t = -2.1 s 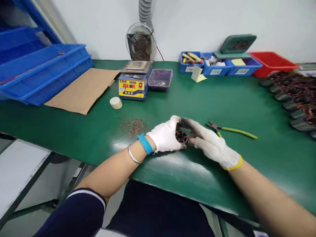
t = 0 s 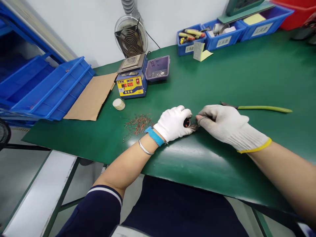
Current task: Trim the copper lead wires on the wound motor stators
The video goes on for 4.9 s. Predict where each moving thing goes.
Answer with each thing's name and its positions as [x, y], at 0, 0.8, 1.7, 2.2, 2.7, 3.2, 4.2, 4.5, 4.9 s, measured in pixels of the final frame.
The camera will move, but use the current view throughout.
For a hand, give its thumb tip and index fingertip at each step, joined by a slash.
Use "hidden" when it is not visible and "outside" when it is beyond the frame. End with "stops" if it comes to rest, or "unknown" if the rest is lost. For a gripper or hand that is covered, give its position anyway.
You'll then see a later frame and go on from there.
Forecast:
copper-wound motor stator: [188, 122] [189, 124] [185, 126] [197, 121] [206, 129] [210, 126] [193, 121] [182, 121] [187, 125]
left hand: [196, 127]/[188, 118] [192, 123]/[193, 125] [188, 137]/[185, 123] [214, 132]/[203, 126] [222, 136]/[189, 134] [194, 107]/[188, 121] [197, 129]/[200, 106] [186, 120]/[188, 96] [192, 134]/[191, 104]
right hand: [197, 116]/[196, 120] [196, 123]/[200, 129] [195, 129]/[196, 127] [205, 122]/[207, 125] [211, 122]/[218, 127] [210, 117]/[218, 124] [209, 131]/[207, 132] [211, 130]/[211, 127] [195, 126]/[187, 112]

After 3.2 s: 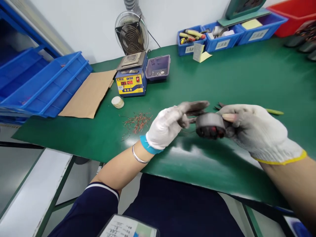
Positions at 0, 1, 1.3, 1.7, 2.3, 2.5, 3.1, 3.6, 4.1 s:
copper-wound motor stator: [210, 126] [192, 121] [182, 121] [187, 125] [194, 130] [193, 130] [191, 130] [191, 128] [187, 125]
left hand: [198, 107]/[190, 120] [196, 129]/[200, 106] [186, 119]/[188, 96] [191, 133]/[191, 104] [201, 138]/[200, 117] [195, 125]/[195, 126] [203, 140]/[187, 129] [203, 137]/[189, 127] [199, 134]/[183, 123]
right hand: [210, 117]/[218, 124] [208, 131]/[205, 132] [211, 130]/[210, 127] [195, 125]/[187, 112] unknown

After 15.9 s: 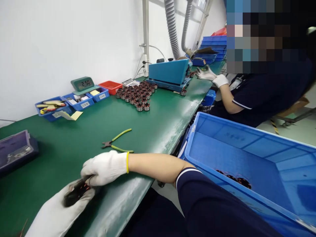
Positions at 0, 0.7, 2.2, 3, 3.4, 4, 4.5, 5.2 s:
copper-wound motor stator: [79, 193] [87, 185] [88, 183] [94, 179] [94, 174] [95, 163] [83, 188] [79, 196]
left hand: [94, 182]/[90, 181] [95, 187]/[90, 183] [99, 179]/[86, 186] [96, 188]/[91, 179] [89, 187]/[89, 191] outside/[4, 211] [97, 184]/[85, 193] [92, 190]/[80, 202]
right hand: [89, 180]/[90, 181] [91, 175]/[95, 175] [99, 169]/[103, 167] [96, 189]/[96, 172] [92, 187]/[92, 171] [91, 177]/[90, 162] [84, 185]/[86, 179] [88, 155]/[91, 155]

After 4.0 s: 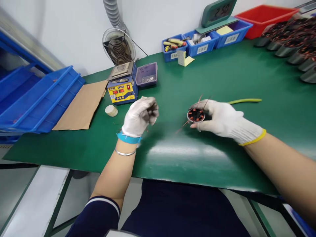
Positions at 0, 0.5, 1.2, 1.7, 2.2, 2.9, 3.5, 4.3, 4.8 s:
copper-wound motor stator: [196, 116] [181, 128] [179, 131] [171, 120] [174, 130] [175, 122] [177, 122] [176, 122] [171, 124]
green-handled wire cutters: [232, 103] [232, 103] [232, 103] [221, 106] [212, 108] [213, 118] [205, 121] [206, 112] [206, 106]
left hand: [159, 102]/[156, 107] [196, 134]/[181, 132] [190, 135]/[178, 136] [182, 122]/[175, 122] [184, 138]/[179, 129] [184, 120]/[177, 128] [183, 121]/[179, 126] [181, 120]/[180, 127] [189, 132]/[174, 112]
right hand: [189, 125]/[189, 111] [185, 126]/[181, 122] [198, 104]/[196, 106] unknown

